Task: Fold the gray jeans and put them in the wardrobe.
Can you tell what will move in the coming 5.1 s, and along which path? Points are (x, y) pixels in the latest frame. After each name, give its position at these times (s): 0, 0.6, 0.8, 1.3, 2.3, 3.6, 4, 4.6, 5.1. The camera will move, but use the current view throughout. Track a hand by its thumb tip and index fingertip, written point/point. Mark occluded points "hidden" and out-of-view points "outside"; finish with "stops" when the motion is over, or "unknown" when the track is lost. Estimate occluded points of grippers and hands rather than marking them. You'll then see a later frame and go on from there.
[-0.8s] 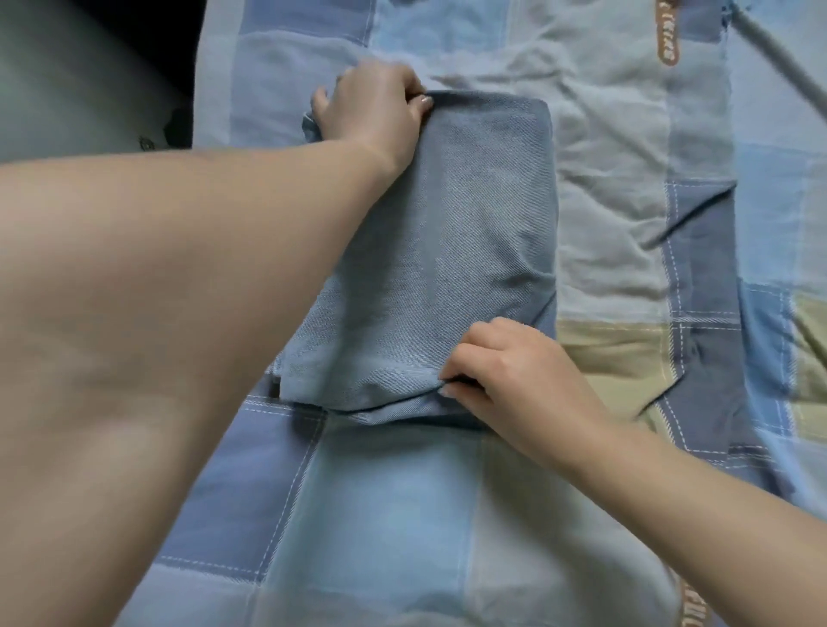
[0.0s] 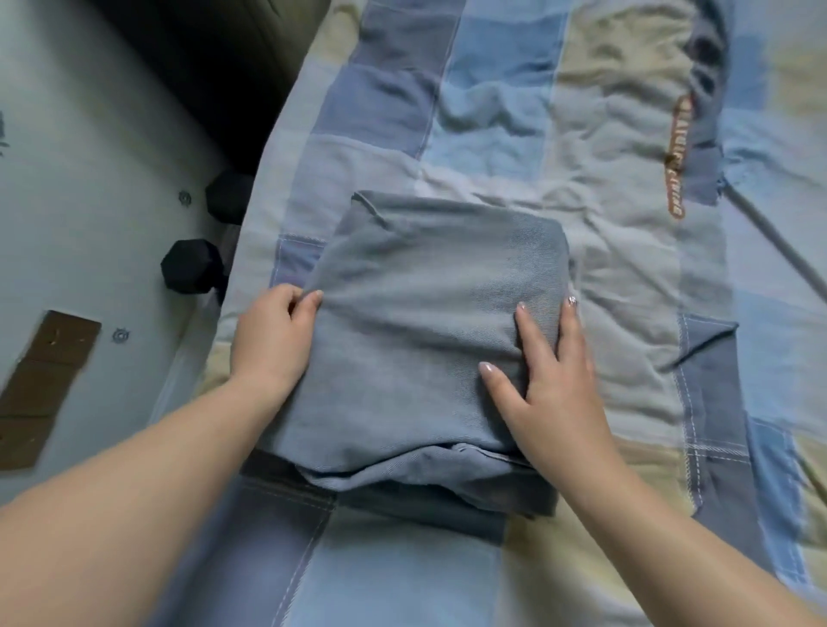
gray jeans: (420, 349) (454, 363) (455, 360) (452, 365) hidden hidden hidden hidden hidden
left hand: (314, 289)/(309, 310) (432, 358)/(419, 309) (397, 336)/(374, 294) (382, 345)/(367, 357) unknown
right hand: (481, 362)/(517, 299) (477, 385)/(504, 327) (505, 379)/(543, 322) (540, 365)/(534, 381) unknown

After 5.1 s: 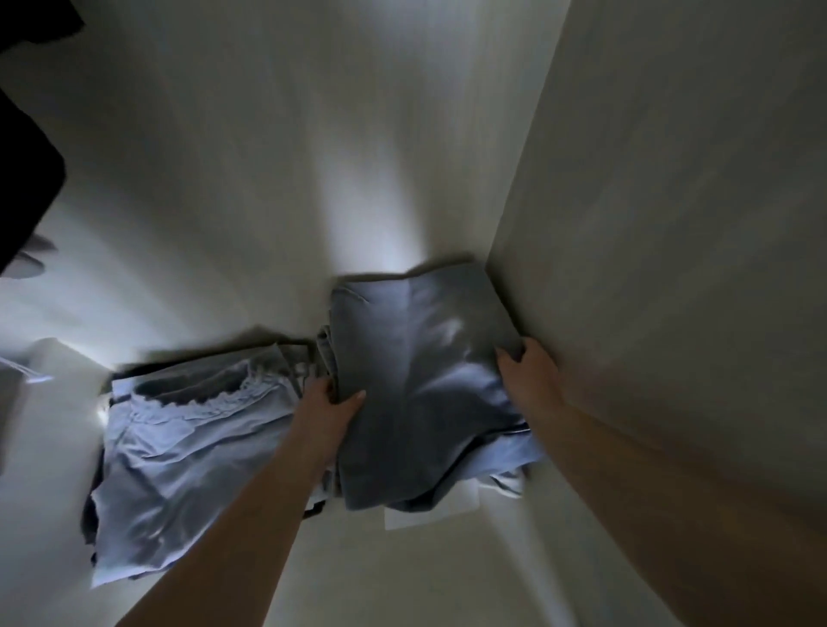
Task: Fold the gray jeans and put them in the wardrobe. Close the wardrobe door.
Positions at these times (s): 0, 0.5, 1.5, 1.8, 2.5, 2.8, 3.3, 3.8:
gray jeans: (424, 385) (418, 385) (413, 420) stops
left hand: (365, 390)/(352, 375) (414, 387)/(388, 350) (351, 453)/(327, 399) outside unknown
right hand: (499, 350)/(516, 342) (428, 385)/(440, 347) (424, 428)/(420, 390) (141, 544)/(84, 485) unknown

